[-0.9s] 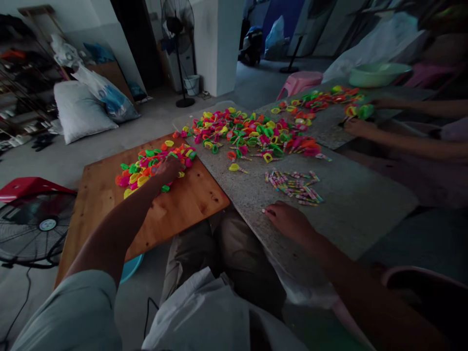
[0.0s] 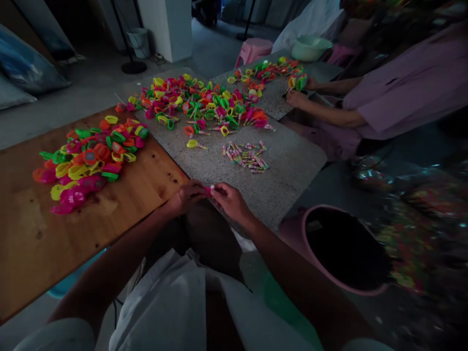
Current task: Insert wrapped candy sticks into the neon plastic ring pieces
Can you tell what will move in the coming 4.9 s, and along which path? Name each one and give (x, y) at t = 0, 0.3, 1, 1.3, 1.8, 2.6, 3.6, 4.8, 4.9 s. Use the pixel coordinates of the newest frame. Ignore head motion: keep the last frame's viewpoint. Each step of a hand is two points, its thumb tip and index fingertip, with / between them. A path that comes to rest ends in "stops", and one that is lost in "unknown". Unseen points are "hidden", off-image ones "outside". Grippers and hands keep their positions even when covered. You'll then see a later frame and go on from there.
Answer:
pink plastic ring piece: (207, 191) (210, 193) (200, 188) (197, 190) (200, 192) (199, 195) (197, 195) (202, 193) (202, 193)
wrapped candy stick: (213, 187) (216, 181) (213, 182) (205, 192) (208, 190) (212, 188) (209, 190) stops
left hand: (205, 195)/(208, 196) (206, 187)/(211, 185) (203, 192)/(198, 179) (202, 194)/(197, 189) (200, 198)/(202, 196) (200, 199)/(200, 200) (203, 197)/(205, 197) stops

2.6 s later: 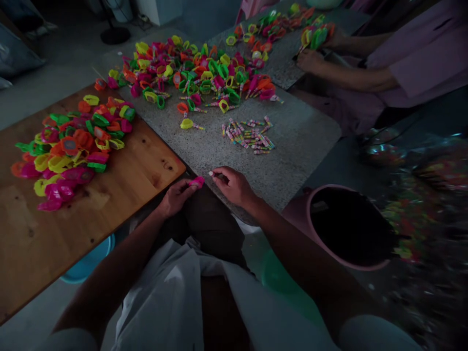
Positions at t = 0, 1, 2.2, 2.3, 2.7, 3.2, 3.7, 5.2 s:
pink plastic ring piece: (197, 182) (195, 182) (200, 179) (200, 179) (201, 179) (198, 179) (205, 115) (205, 115)
wrapped candy stick: (211, 174) (207, 176) (206, 178) (205, 178) (206, 178) (206, 179) (216, 121) (216, 121)
left hand: (198, 187)/(198, 188) (201, 185)/(204, 184) (202, 181)/(200, 184) (202, 182)/(200, 184) (202, 182)/(200, 185) (197, 182)/(198, 184) (159, 127)/(164, 117) (178, 178)/(171, 167)
right hand: (214, 178)/(210, 175) (211, 179)/(205, 177) (209, 181)/(203, 178) (208, 182)/(204, 177) (208, 185)/(205, 182) (206, 179)/(204, 178) (229, 166)/(228, 166) (188, 176)/(181, 169)

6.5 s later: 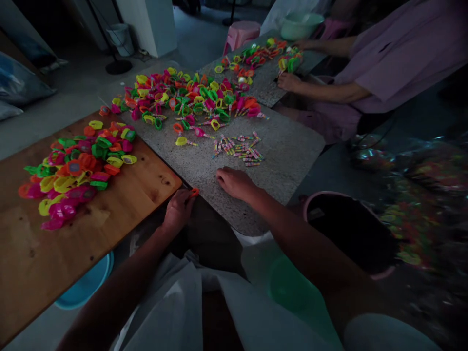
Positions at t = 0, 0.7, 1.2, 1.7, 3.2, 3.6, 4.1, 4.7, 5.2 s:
orange plastic ring piece: (194, 192) (191, 192) (196, 199) (199, 197) (197, 194) (197, 193) (198, 192) (198, 192) (188, 169)
wrapped candy stick: (217, 178) (205, 186) (203, 187) (208, 190) (205, 191) (203, 192) (202, 191) hidden hidden
left hand: (193, 197)/(195, 195) (193, 197)/(194, 194) (198, 206)/(191, 199) (196, 201)/(194, 198) (195, 194)/(194, 201) (198, 193)/(194, 199) (195, 193)/(192, 199) (194, 194)/(193, 199) (186, 171)/(185, 173)
right hand: (220, 179)/(218, 180) (205, 189)/(206, 190) (199, 191)/(203, 190) (203, 193)/(208, 192) (207, 192)/(202, 191) (204, 193)/(199, 192) (205, 196)/(202, 192) (205, 197)/(204, 195) (220, 172)/(216, 170)

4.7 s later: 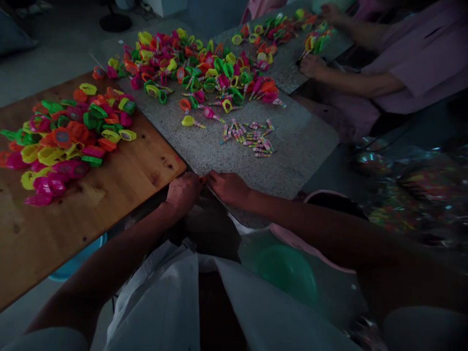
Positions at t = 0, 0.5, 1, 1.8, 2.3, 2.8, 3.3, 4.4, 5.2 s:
orange plastic ring piece: (201, 179) (193, 153) (191, 115) stops
yellow plastic ring piece: (127, 135) (127, 135) (127, 135) (132, 142) (143, 151) (148, 150) (189, 178) (202, 181) (191, 136)
wrapped candy stick: hidden hidden hidden (219, 174) (219, 173) (221, 174) (223, 179) (210, 179) (198, 135)
left hand: (198, 180)/(195, 185) (191, 154)/(189, 157) (187, 104)/(183, 106) (132, 144)/(131, 133) (143, 158)/(143, 148) (146, 157)/(153, 152) (189, 183)/(187, 186) (204, 189)/(204, 184) (193, 145)/(193, 145)
right hand: (210, 185)/(208, 183) (227, 160)/(223, 157) (225, 145)/(221, 145) (223, 173)/(221, 174) (223, 173)/(221, 175) (223, 175)/(221, 176) (225, 181)/(223, 181) (210, 180)/(207, 180) (229, 148)/(226, 146)

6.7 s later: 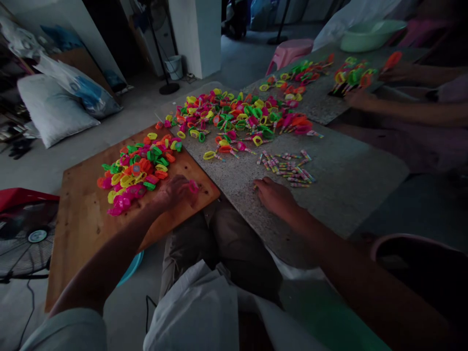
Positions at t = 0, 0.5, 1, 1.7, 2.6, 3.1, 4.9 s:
pink plastic ring piece: (192, 187) (191, 186) (178, 186) (175, 188) (233, 206) (232, 204) (227, 154)
wrapped candy stick: hidden hidden (257, 190) (264, 191) (250, 203) (239, 202) (239, 159)
left hand: (184, 190)/(190, 184) (194, 190)/(189, 190) (187, 189)/(180, 183) (175, 194)/(179, 189) (236, 206)/(236, 206) (234, 208)/(235, 207) (171, 155)/(173, 152)
right hand: (261, 191)/(255, 186) (258, 188)/(258, 190) (258, 191)/(257, 192) (266, 194)/(265, 193) (251, 205)/(247, 204) (242, 203)/(236, 203) (267, 175)/(268, 175)

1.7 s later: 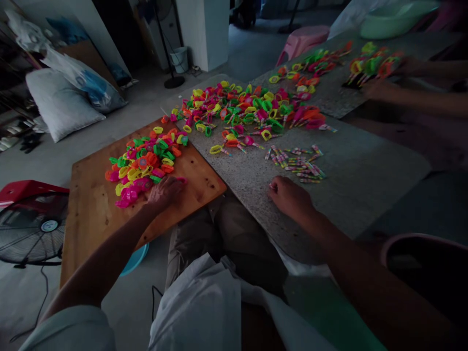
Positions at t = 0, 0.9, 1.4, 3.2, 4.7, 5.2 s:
pink plastic ring piece: (181, 181) (239, 200) (238, 199) (234, 148) stops
wrapped candy stick: (271, 186) (257, 198) (245, 197) (246, 153) stops
orange plastic ring piece: hidden hidden hidden (177, 146) (235, 199) (236, 200)
wrapped candy stick: hidden hidden hidden hidden (263, 200) (254, 196)
left hand: (181, 188)/(184, 183) (242, 201)/(242, 200) (241, 202)/(241, 202) (177, 149)/(179, 146) (234, 200)/(232, 199) (236, 198)/(232, 201)
right hand: (273, 189)/(272, 188) (258, 200)/(254, 199) (249, 198)/(242, 197) (275, 170)/(276, 170) (267, 196)/(268, 200) (256, 199)/(255, 200)

